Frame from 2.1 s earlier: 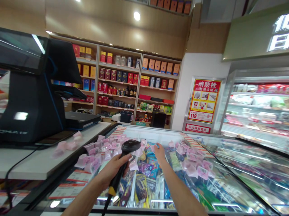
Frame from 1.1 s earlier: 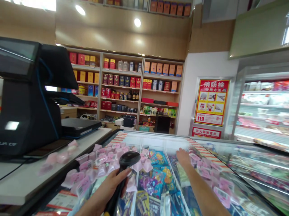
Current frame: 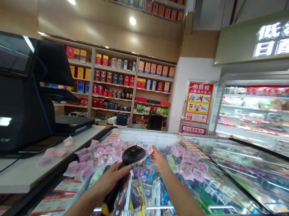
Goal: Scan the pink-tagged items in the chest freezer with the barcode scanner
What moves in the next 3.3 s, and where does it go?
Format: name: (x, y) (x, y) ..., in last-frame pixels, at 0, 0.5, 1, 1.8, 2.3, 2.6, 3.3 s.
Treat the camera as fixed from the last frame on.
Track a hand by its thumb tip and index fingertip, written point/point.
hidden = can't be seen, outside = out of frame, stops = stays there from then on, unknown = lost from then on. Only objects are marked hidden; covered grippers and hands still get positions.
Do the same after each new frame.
black handheld barcode scanner: (126, 167) (124, 163) (122, 164) (120, 173) (115, 173) (111, 174) (122, 177)
small pink jelly cup: hidden hidden hidden (162, 152) (148, 151) (145, 158) hidden
left hand: (133, 164)/(131, 174) (130, 159)/(127, 169) (129, 160)/(127, 169) (129, 167)/(127, 176) (122, 168)/(120, 179) (120, 168)/(118, 178) (130, 171)/(127, 179)

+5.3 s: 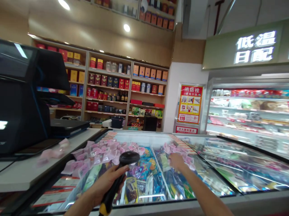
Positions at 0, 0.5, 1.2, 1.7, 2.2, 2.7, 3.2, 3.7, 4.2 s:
black handheld barcode scanner: (122, 170) (110, 167) (104, 166) (114, 158) (127, 155) (114, 159) (113, 158) (123, 154) (124, 156)
small pink jelly cup: hidden hidden hidden hidden (161, 146) (139, 148) (140, 150) (141, 153) (141, 153)
left hand: (129, 164)/(125, 172) (117, 162)/(115, 170) (111, 162)/(109, 171) (119, 157)/(118, 165) (132, 154)/(130, 162) (120, 155)/(120, 163) (119, 155)/(119, 162) (129, 151)/(128, 157) (129, 153)/(128, 159)
right hand: (171, 163)/(168, 162) (144, 144)/(142, 149) (136, 151)/(141, 148) (141, 146)/(144, 141) (162, 146)/(162, 146) (144, 147)/(143, 147) (143, 149)/(141, 148) (167, 146)/(166, 143) (153, 146)/(153, 148)

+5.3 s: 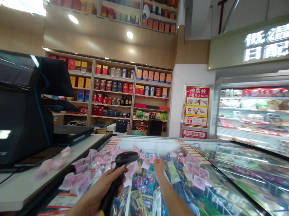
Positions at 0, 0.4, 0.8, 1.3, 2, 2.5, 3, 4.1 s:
black handheld barcode scanner: (120, 170) (126, 166) (128, 164) (119, 175) (118, 174) (133, 172) (137, 171) (114, 182)
small pink jelly cup: (173, 155) (173, 155) (172, 154) (149, 153) (149, 159) stops
small pink jelly cup: hidden hidden hidden hidden hidden hidden (182, 170) (160, 163)
left hand: (126, 165)/(126, 173) (130, 164)/(130, 171) (132, 161)/(133, 168) (125, 171)/(127, 179) (125, 168)/(125, 175) (139, 168)/(139, 175) (143, 169)/(142, 177) (121, 177)/(122, 186)
right hand: (155, 160)/(154, 161) (152, 157)/(150, 157) (172, 156)/(171, 150) (151, 158)/(150, 150) (151, 163)/(151, 158) (175, 166)/(175, 157) (184, 167)/(187, 163) (164, 163)/(163, 164)

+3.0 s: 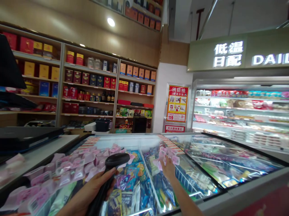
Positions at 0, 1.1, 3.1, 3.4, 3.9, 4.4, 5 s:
black handheld barcode scanner: (110, 172) (78, 189) (91, 177) (105, 180) (97, 183) (100, 178) (103, 174)
small pink jelly cup: (160, 163) (140, 159) hidden hidden hidden hidden hidden
small pink jelly cup: hidden hidden hidden (158, 161) (151, 161) (146, 158) (140, 155)
left hand: (117, 168)/(116, 177) (87, 182)/(89, 191) (98, 173)/(99, 180) (111, 175)/(110, 184) (104, 176)/(106, 185) (106, 171)/(109, 179) (107, 167)/(111, 175)
right hand: (162, 160)/(165, 156) (144, 159)/(143, 160) unknown

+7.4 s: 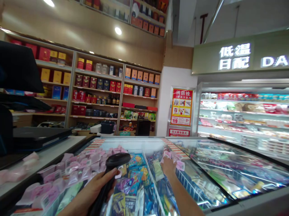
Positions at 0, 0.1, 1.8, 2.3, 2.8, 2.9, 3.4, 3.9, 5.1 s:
black handheld barcode scanner: (111, 173) (109, 173) (99, 174) (119, 178) (112, 177) (111, 176) (109, 175) (106, 175) (97, 174)
small pink jelly cup: (168, 172) (168, 172) (168, 172) (168, 169) (141, 161) (139, 161) (135, 161) (135, 161) (125, 160)
left hand: (118, 170)/(118, 176) (117, 170)/(117, 176) (106, 170)/(106, 180) (125, 174)/(124, 182) (118, 171)/(119, 181) (116, 171)/(119, 179) (114, 169)/(117, 177) (111, 170)/(112, 177) (104, 168)/(104, 177)

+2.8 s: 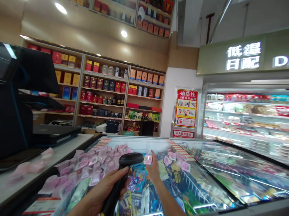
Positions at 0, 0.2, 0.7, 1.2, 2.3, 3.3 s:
black handheld barcode scanner: (124, 172) (123, 171) (120, 170) (117, 170) (109, 169) (125, 172)
small pink jelly cup: (148, 160) (146, 159) (141, 159) (140, 158) (132, 157) hidden
small pink jelly cup: (167, 160) (167, 160) (167, 160) (167, 160) (167, 160) (146, 159)
left hand: (129, 167)/(129, 176) (127, 167)/(129, 175) (124, 165)/(127, 173) (122, 166)/(123, 173) (115, 164)/(115, 172) (130, 166)/(129, 175)
right hand: (149, 164)/(152, 151) (147, 163)/(150, 151) (143, 163)/(145, 151) (145, 165)/(144, 152) (134, 163)/(136, 153) (144, 163)/(143, 160)

